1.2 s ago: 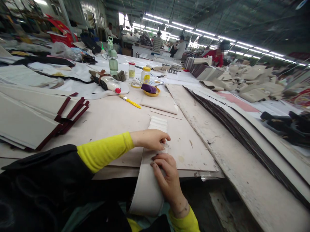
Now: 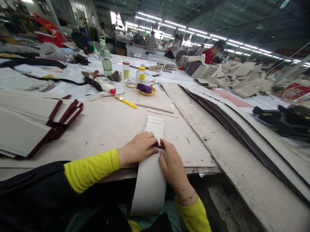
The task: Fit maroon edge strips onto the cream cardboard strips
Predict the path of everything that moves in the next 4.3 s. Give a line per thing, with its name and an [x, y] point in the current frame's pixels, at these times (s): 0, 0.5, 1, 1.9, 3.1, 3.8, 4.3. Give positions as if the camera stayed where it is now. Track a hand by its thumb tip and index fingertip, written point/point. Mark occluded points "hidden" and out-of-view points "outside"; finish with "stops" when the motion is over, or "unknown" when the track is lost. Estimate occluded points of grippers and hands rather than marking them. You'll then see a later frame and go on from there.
left hand: [157, 151]/[157, 146] [149, 151]/[149, 147] [138, 153]/[146, 147] [156, 132]/[153, 136] [159, 152]/[162, 149] [149, 151]/[151, 144] [148, 151]/[147, 149]
right hand: [163, 153]/[160, 140] [153, 149]/[149, 145] [148, 156]/[147, 146] [154, 156]/[150, 146] [162, 160]/[161, 152] [158, 153]/[155, 142] [150, 151]/[148, 147]

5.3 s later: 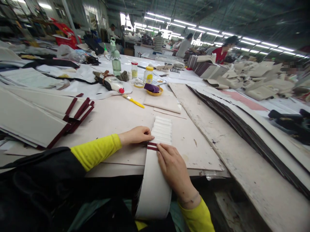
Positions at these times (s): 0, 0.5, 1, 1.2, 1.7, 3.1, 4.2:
left hand: [156, 138]/[149, 139] [164, 142]/[166, 134] [165, 148]/[169, 142] [167, 148]/[169, 144] [167, 147]/[168, 146] [155, 147]/[155, 143] [153, 134]/[148, 136]
right hand: [160, 153]/[155, 145] [163, 154]/[158, 146] [168, 154]/[166, 151] [169, 153]/[174, 144] [169, 151]/[172, 137] [159, 149]/[159, 144] [159, 150]/[154, 143]

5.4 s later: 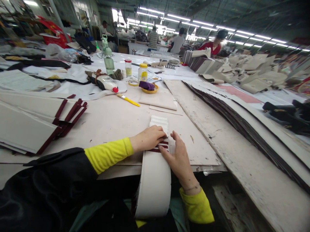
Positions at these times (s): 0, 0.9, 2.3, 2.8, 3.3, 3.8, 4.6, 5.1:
left hand: [164, 139]/[166, 139] [154, 143]/[156, 137] [142, 138]/[143, 141] [154, 129]/[149, 131] [160, 137]/[165, 132] [163, 137]/[165, 136] [164, 140]/[161, 137] [154, 139]/[154, 133]
right hand: [161, 147]/[173, 132] [158, 147]/[163, 134] [154, 144]/[150, 141] [156, 144]/[151, 140] [160, 143]/[157, 143] [161, 145]/[171, 130] [159, 145]/[164, 132] [153, 140]/[155, 132]

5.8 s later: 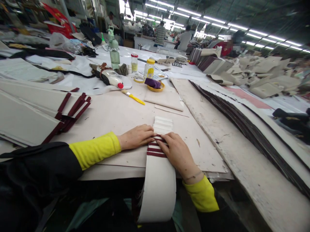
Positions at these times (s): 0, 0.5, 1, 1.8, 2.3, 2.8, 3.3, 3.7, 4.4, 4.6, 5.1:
left hand: [155, 140]/[156, 137] [153, 127]/[150, 130] [161, 128]/[156, 129] [164, 133]/[170, 132] [170, 136]/[171, 134] [170, 137]/[169, 136] [160, 136]/[161, 131] [161, 136]/[158, 133] [151, 135]/[154, 134] [154, 125]/[152, 126] [165, 121]/[163, 123]
right hand: [159, 142]/[159, 138] [166, 140]/[163, 141] [167, 140]/[163, 141] [170, 141]/[174, 134] [170, 140]/[174, 127] [169, 140]/[170, 130] [164, 137]/[162, 130] [162, 136]/[160, 133] [162, 136]/[158, 134] [163, 137]/[160, 135] [165, 139]/[161, 134]

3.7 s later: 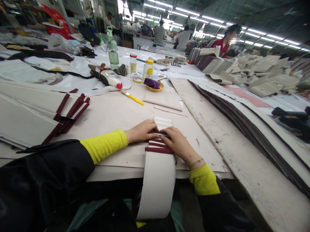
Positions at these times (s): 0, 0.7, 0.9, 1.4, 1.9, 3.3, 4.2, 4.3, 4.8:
left hand: [160, 136]/[158, 133] [150, 135]/[153, 135] [153, 125]/[151, 126] [165, 121]/[162, 123] [166, 131]/[170, 128] [160, 133]/[161, 129] [150, 134]/[153, 130] [151, 132]/[152, 130] [158, 121]/[156, 122]
right hand: [162, 136]/[159, 133] [161, 137]/[157, 135] [162, 137]/[159, 135] [164, 139]/[160, 135] [165, 139]/[166, 136] [163, 136]/[164, 128] [161, 135]/[159, 131] stops

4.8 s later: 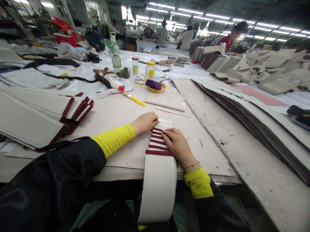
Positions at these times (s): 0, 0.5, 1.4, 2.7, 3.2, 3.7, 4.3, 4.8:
left hand: [159, 122]/[157, 123] [166, 127]/[171, 122] [169, 129]/[170, 130] [158, 128]/[158, 127] [152, 128]/[155, 127] [167, 120]/[159, 121] [168, 124]/[170, 124] [169, 126]/[168, 128]
right hand: [163, 135]/[160, 132] [164, 135]/[161, 133] [167, 134]/[178, 123] [161, 130]/[159, 126] [165, 129]/[164, 131] [166, 129]/[166, 132] [167, 129]/[166, 132] [169, 130]/[168, 131]

